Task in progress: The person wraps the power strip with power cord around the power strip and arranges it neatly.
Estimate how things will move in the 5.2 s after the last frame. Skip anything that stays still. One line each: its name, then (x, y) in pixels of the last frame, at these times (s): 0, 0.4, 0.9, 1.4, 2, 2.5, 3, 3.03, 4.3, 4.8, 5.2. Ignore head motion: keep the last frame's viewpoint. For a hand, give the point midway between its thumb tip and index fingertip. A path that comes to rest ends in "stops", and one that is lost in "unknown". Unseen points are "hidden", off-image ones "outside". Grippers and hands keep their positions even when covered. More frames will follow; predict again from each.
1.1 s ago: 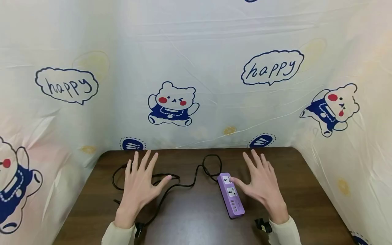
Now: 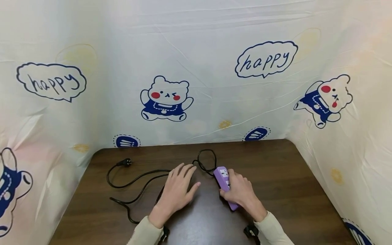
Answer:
purple power strip with black cord: (227, 187) (228, 184) (227, 183) (229, 181) (231, 176) (234, 174) (236, 167) (236, 167) (215, 179) (211, 185) (210, 188)
left hand: (192, 175) (198, 175) (201, 172) (198, 176) (181, 178) (169, 181) (179, 196) (180, 198) (197, 194) (196, 184) (195, 180)
right hand: (219, 182) (221, 180) (218, 180) (217, 184) (221, 178) (224, 177) (226, 171) (226, 170) (207, 181) (202, 188) (202, 190)

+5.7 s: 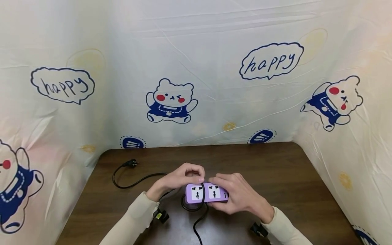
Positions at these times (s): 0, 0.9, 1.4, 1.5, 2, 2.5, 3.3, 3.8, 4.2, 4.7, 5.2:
purple power strip with black cord: (211, 193) (217, 173) (219, 170) (219, 170) (219, 168) (219, 168) (216, 170) (216, 169) (215, 168) (214, 171) (211, 174)
left hand: (197, 182) (195, 173) (192, 181) (192, 184) (190, 192) (193, 199) (191, 203) (190, 207) (188, 206) (186, 196) (187, 187)
right hand: (202, 195) (209, 176) (210, 174) (211, 173) (211, 173) (211, 172) (209, 174) (210, 173) (209, 173) (208, 175) (206, 178)

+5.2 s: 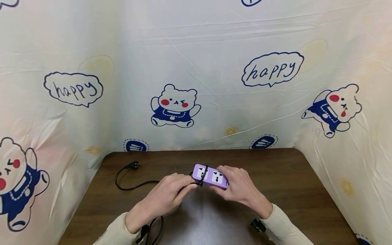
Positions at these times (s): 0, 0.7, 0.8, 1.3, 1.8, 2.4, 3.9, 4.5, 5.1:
purple power strip with black cord: (213, 177) (208, 183) (208, 185) (206, 185) (205, 187) (206, 191) (212, 183) (215, 179) (213, 179)
left hand: (190, 189) (191, 180) (191, 179) (191, 174) (193, 173) (196, 175) (195, 176) (188, 187) (184, 192)
right hand: (208, 181) (204, 189) (204, 189) (202, 189) (201, 191) (201, 194) (206, 188) (211, 185) (210, 184)

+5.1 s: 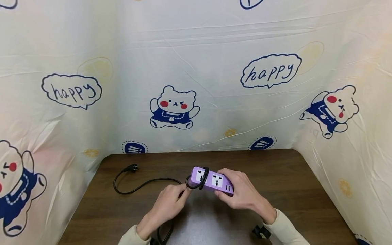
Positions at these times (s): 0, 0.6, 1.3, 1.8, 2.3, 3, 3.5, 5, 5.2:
purple power strip with black cord: (213, 180) (216, 173) (217, 172) (215, 175) (214, 178) (214, 179) (210, 185) (204, 191) (204, 192)
left hand: (183, 194) (185, 200) (190, 206) (189, 208) (188, 206) (184, 202) (189, 194) (195, 177) (195, 178)
right hand: (210, 186) (213, 178) (214, 177) (210, 180) (209, 182) (209, 184) (206, 190) (201, 196) (201, 197)

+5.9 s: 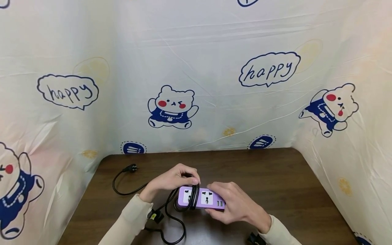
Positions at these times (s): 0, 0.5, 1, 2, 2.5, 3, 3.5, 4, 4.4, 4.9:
purple power strip with black cord: (203, 198) (205, 196) (207, 193) (215, 183) (217, 178) (213, 180) (212, 179) (209, 180) (209, 184) (211, 181)
left hand: (192, 184) (193, 182) (193, 184) (189, 200) (188, 207) (191, 210) (192, 208) (193, 206) (191, 205) (189, 206)
right hand: (200, 202) (202, 199) (205, 198) (211, 189) (212, 183) (210, 185) (208, 184) (205, 187) (206, 190) (208, 187)

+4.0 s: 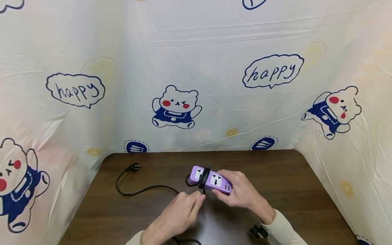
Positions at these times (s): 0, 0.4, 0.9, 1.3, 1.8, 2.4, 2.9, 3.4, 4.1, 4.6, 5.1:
purple power strip with black cord: (212, 180) (211, 183) (214, 180) (211, 184) (209, 190) (207, 189) (206, 191) (205, 196) (204, 206) (206, 201) (210, 195)
left hand: (195, 205) (194, 203) (192, 205) (190, 201) (191, 195) (192, 187) (197, 186) (195, 187) (195, 193) (197, 186) (195, 184)
right hand: (208, 186) (208, 189) (211, 186) (209, 189) (207, 196) (207, 194) (206, 194) (203, 200) (201, 209) (203, 204) (207, 200)

